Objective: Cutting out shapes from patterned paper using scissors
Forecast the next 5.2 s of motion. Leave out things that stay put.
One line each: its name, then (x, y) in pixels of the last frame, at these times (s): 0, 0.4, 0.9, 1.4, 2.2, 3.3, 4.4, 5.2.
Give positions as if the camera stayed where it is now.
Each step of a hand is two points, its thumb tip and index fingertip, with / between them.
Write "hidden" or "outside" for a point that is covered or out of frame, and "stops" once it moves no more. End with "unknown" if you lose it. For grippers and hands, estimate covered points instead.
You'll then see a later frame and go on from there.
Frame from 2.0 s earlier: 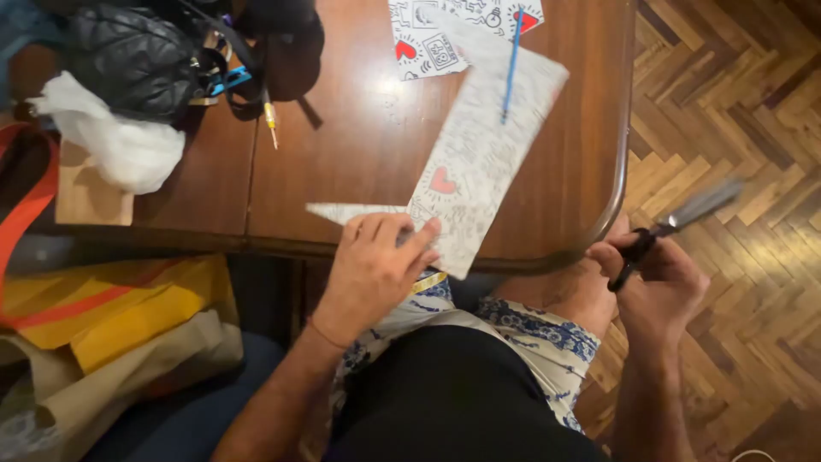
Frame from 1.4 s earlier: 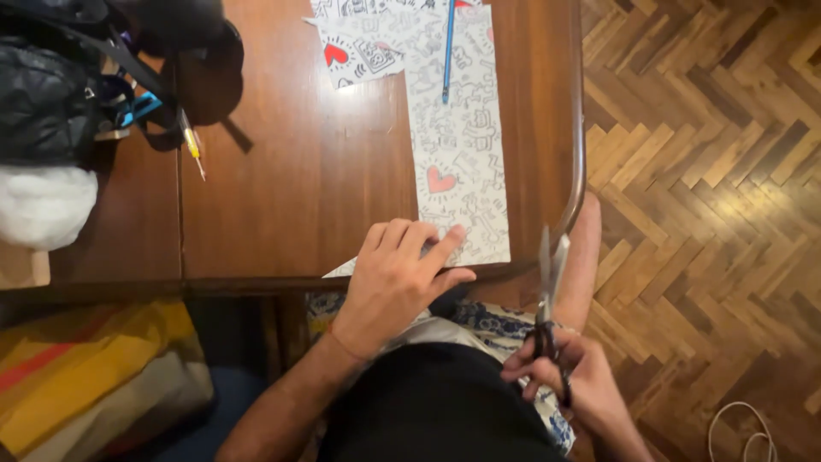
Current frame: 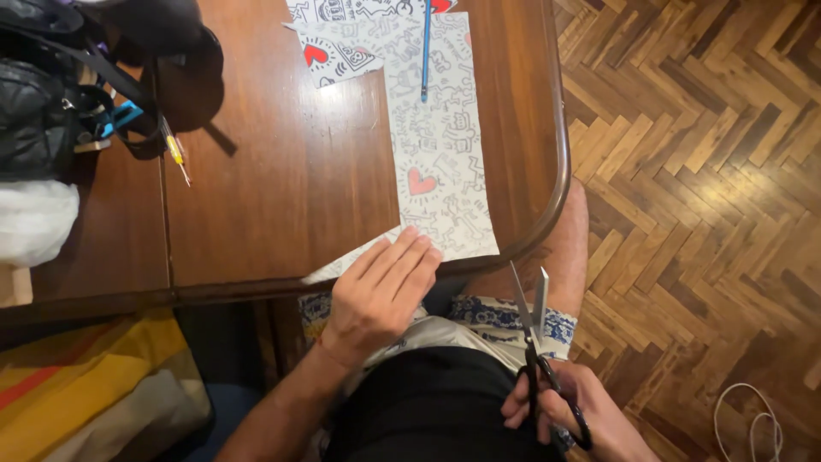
black-handled scissors: (534, 339) (504, 308) (501, 295) (500, 295) (495, 295) (495, 299) (496, 298) (493, 290)
left hand: (435, 270)/(438, 252) (447, 259)/(451, 256) (443, 256)/(450, 251) (445, 250)/(450, 250) (447, 248)/(447, 252) (446, 247)/(446, 251) (439, 265)/(448, 257) (440, 266)/(446, 263)
right hand: (544, 395)/(516, 399) (497, 343)/(490, 359) (482, 334)/(484, 348) (481, 333)/(483, 354) (477, 334)/(482, 350) (474, 338)/(488, 363) (470, 336)/(488, 365) (465, 325)/(483, 355)

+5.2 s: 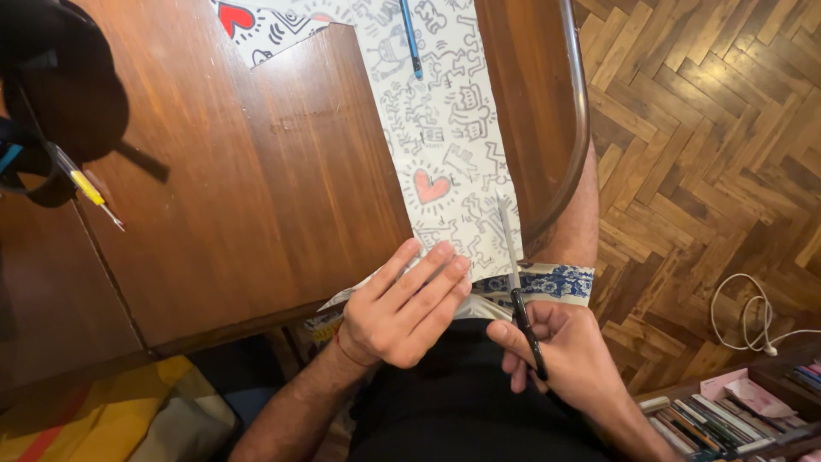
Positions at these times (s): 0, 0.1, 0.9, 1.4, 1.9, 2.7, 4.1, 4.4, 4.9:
black-handled scissors: (514, 278) (516, 278) (517, 275) (516, 263) (516, 258) (514, 252) (510, 236) (511, 232) (511, 224)
long patterned paper with pale heart: (444, 141) (443, 141) (445, 144) (448, 148) (449, 150) (450, 152) (451, 153) (451, 162) (454, 163)
blue pencil: (409, 37) (409, 34) (411, 28) (410, 20) (411, 16) (412, 10) outside (408, 4) (410, 22)
left hand: (462, 293)/(466, 283) (464, 292)/(465, 281) (457, 306)/(467, 289) (456, 312)/(465, 294) (458, 314)/(466, 300) (457, 317)/(467, 303) (443, 232)/(425, 164) (445, 246)/(425, 174) (448, 250)/(426, 180)
right hand: (489, 324)/(513, 353) (490, 324)/(511, 347) (489, 316)/(517, 340) (487, 307)/(513, 336) (488, 299)/(511, 332) (489, 293)/(521, 319) (483, 269)/(504, 297) (484, 264)/(505, 293) (479, 260)/(503, 291)

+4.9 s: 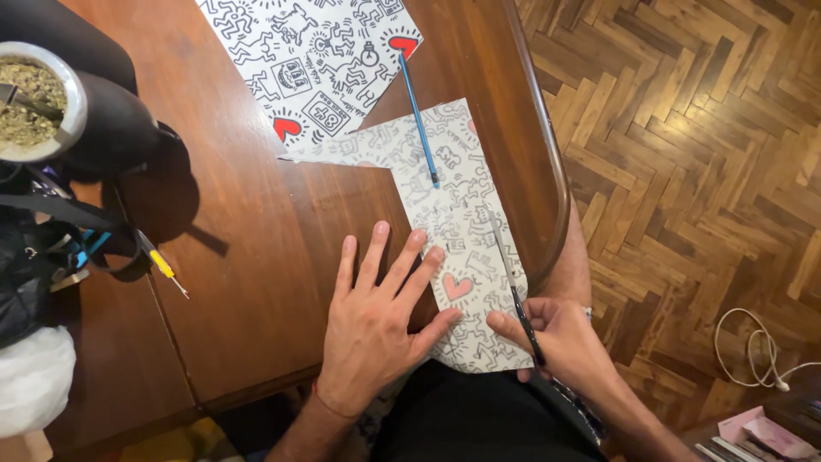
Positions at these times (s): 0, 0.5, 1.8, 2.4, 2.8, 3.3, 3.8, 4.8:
black-handled scissors: (512, 282) (513, 281) (508, 272) (510, 269) (509, 268) (508, 268) (505, 263) (503, 257)
long patterned paper with pale heart: (462, 237) (463, 241) (462, 259) (464, 260) (463, 264) (464, 268) (462, 269) (460, 276)
blue pencil: (418, 119) (418, 119) (418, 119) (418, 119) (418, 119) (418, 119) (418, 119) (424, 143)
left hand: (461, 310)/(440, 252) (463, 313)/(441, 254) (463, 330)/(440, 274) (469, 314)/(431, 229) (470, 318)/(431, 232) (469, 320)/(433, 238) (467, 318)/(431, 239) (467, 327)/(433, 245)
right hand: (487, 315)/(510, 342) (489, 309)/(518, 336) (482, 303)/(552, 210) (487, 299)/(506, 328) (487, 300)/(509, 290) (486, 295)/(515, 325) (483, 298)/(547, 220) (480, 289)/(525, 241)

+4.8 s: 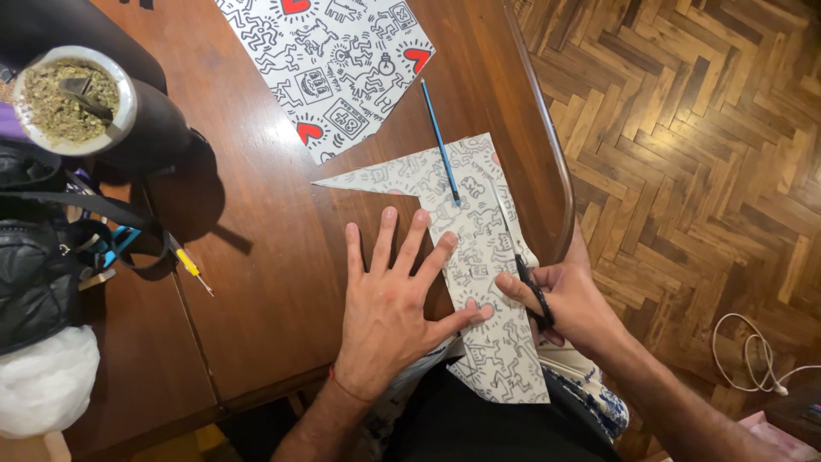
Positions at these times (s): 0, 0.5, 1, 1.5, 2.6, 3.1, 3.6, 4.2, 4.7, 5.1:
black-handled scissors: (516, 250) (516, 248) (514, 243) (511, 236) (505, 216) (501, 207) (526, 178) (700, 245) (645, 250) (692, 234)
long patterned paper with pale heart: (480, 264) (480, 265) (481, 267) (480, 269) (476, 270) (476, 269) (433, 229) (447, 255) stops
blue pencil: (441, 142) (442, 143) (441, 144) (441, 144) (441, 144) (441, 144) (419, 133) (429, 153) (426, 175) (423, 145)
narrow patterned paper strip: hidden hidden hidden hidden hidden hidden (499, 171) (530, 198) (513, 95) (513, 95)
left hand: (489, 312)/(453, 236) (472, 295)/(453, 238) (474, 297)/(454, 237) (475, 303)/(454, 240) (474, 304)/(451, 242) (475, 304)/(451, 241) (432, 265)/(405, 207) (542, 216)/(508, 134) (501, 61)/outside (412, 189)/(409, 176)
right hand: (497, 280)/(535, 236) (497, 276)/(545, 221) (495, 274)/(526, 243) (490, 264)/(523, 297) (486, 241)/(521, 287) (482, 229)/(518, 282) (537, 189)/(529, 233) (732, 293)/(651, 291) (623, 291)/(647, 269) (642, 271)/(657, 223)

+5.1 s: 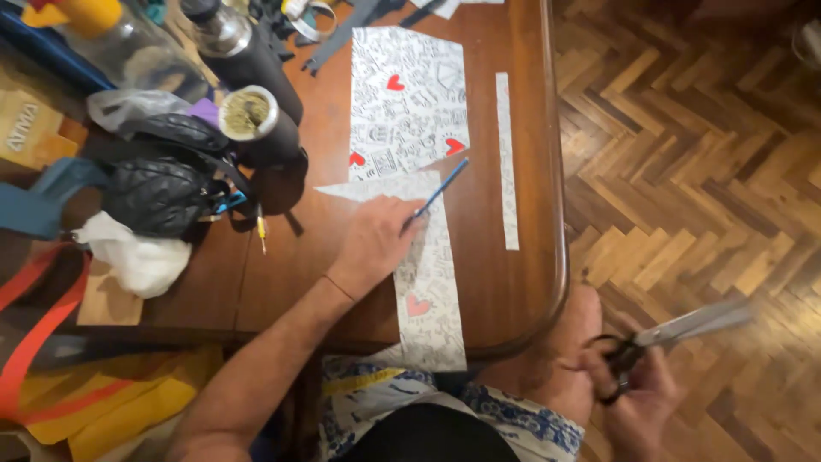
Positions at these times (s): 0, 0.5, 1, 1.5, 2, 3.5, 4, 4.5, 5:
black-handled scissors: (645, 339) (540, 292) (558, 378) (495, 390) (476, 364) (476, 348) stops
long patterned paper with pale heart: (426, 269) (426, 269) (441, 233) (448, 208) (446, 204) (446, 209) stops
blue pencil: (437, 193) (376, 106) (355, 137) stops
left hand: (420, 221)/(421, 211) (359, 131)/(354, 147) (444, 259)/(452, 206) (428, 316)/(425, 288) (431, 285)/(423, 276) (430, 283)/(422, 274) (430, 282)/(418, 275) (431, 282)/(419, 276) (453, 295)/(450, 282)
right hand: (589, 356)/(619, 320) (482, 305)/(507, 302) (520, 424)/(530, 399) (475, 423)/(489, 445) (454, 389)/(464, 412) (444, 371)/(466, 395) stops

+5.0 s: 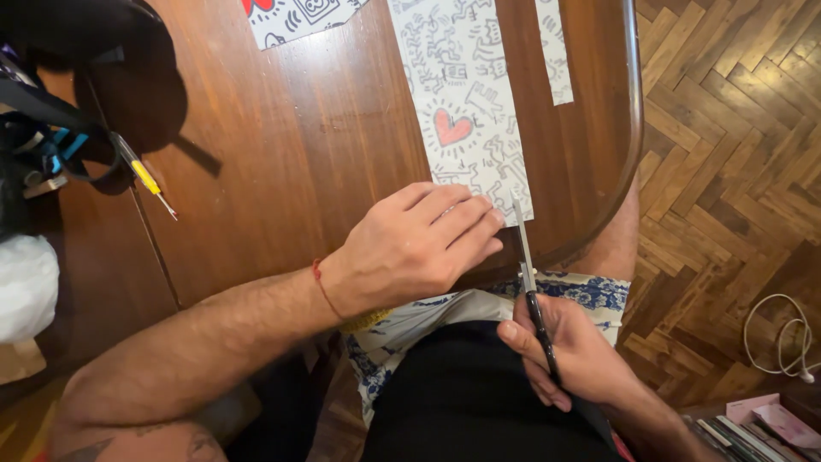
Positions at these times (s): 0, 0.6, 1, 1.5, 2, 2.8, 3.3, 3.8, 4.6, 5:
long patterned paper with pale heart: (462, 87) (466, 103) (464, 106) (469, 111) (470, 117) (470, 129) (470, 136) (469, 144) (482, 156) (480, 159)
left hand: (505, 237)/(493, 214) (503, 249)/(488, 236) (499, 259)/(490, 237) (506, 273)/(494, 247) (511, 271)/(493, 257) (512, 295)/(495, 279) (515, 294)/(493, 287) (508, 298)/(487, 299) (494, 321)/(488, 302) (490, 325)/(487, 307)
right hand: (497, 326)/(529, 340) (496, 320)/(523, 340) (490, 322)/(519, 339) (491, 315)/(514, 340) (492, 317)/(517, 334) (489, 313)/(518, 341) (490, 313)/(523, 345) (491, 312)/(540, 363) (493, 309)/(515, 327) (490, 311)/(505, 328)

